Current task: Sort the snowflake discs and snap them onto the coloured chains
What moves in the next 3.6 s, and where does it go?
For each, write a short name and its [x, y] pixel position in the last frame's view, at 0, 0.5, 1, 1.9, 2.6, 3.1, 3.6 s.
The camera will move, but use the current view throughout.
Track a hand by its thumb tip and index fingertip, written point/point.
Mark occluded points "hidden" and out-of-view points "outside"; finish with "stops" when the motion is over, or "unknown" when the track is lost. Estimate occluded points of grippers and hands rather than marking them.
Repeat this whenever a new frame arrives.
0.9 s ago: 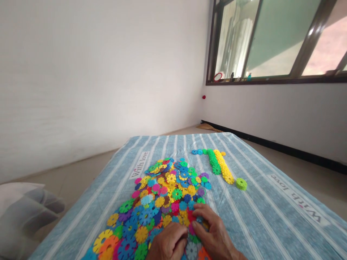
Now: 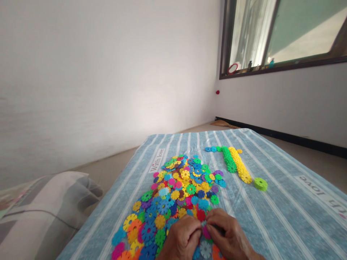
left hand: [196, 231]/[200, 239] [197, 231]/[199, 242] [197, 232]/[198, 243] [197, 227]/[199, 235] [160, 211]/[165, 211] [183, 239]/[185, 228] [181, 235]/[186, 226]
right hand: [208, 226]/[208, 236] [208, 228]/[209, 239] [208, 229]/[209, 240] [206, 224]/[208, 237] [208, 231]/[208, 242] stops

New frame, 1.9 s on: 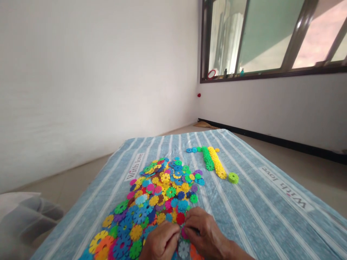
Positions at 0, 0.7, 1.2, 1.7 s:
left hand: [176, 233]/[178, 241] [136, 225]/[141, 223] [161, 250]/[164, 237] [160, 245]/[165, 235]
right hand: [185, 228]/[187, 240] [187, 235]/[188, 246] stops

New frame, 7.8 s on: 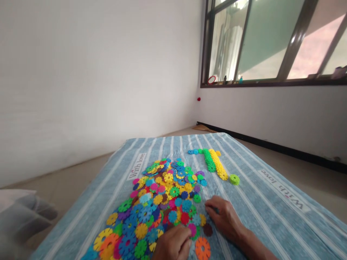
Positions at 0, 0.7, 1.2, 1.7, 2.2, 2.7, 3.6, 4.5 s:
left hand: [186, 239]/[190, 242] [188, 241]/[192, 247] [189, 239]/[195, 241] [187, 236]/[193, 239] [197, 246]/[204, 235] [192, 236]/[198, 238] [197, 225]/[199, 227] [201, 223]/[204, 210]
right hand: [208, 207]/[206, 212] [207, 210]/[208, 216] [202, 214]/[205, 219] [204, 212]/[206, 220] [204, 212]/[207, 222] [203, 212]/[208, 222] [208, 217]/[208, 215] [205, 236]/[203, 220]

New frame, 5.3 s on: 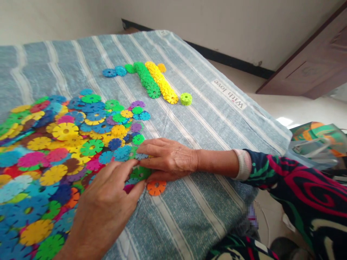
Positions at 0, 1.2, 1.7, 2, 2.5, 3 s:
green snowflake disc: [140, 173] [148, 143] [145, 141] [145, 142] [141, 153] [142, 154]
left hand: [140, 177]/[139, 165] [119, 179]/[119, 171] [124, 169]/[125, 160] [129, 165]/[131, 154] [122, 156]/[130, 155] [138, 158]/[145, 151]
right hand: [145, 183]/[140, 168] [150, 144]/[154, 145] [150, 142]/[155, 144] [149, 142]/[155, 143] [147, 153]/[152, 153] [144, 153]/[144, 151]

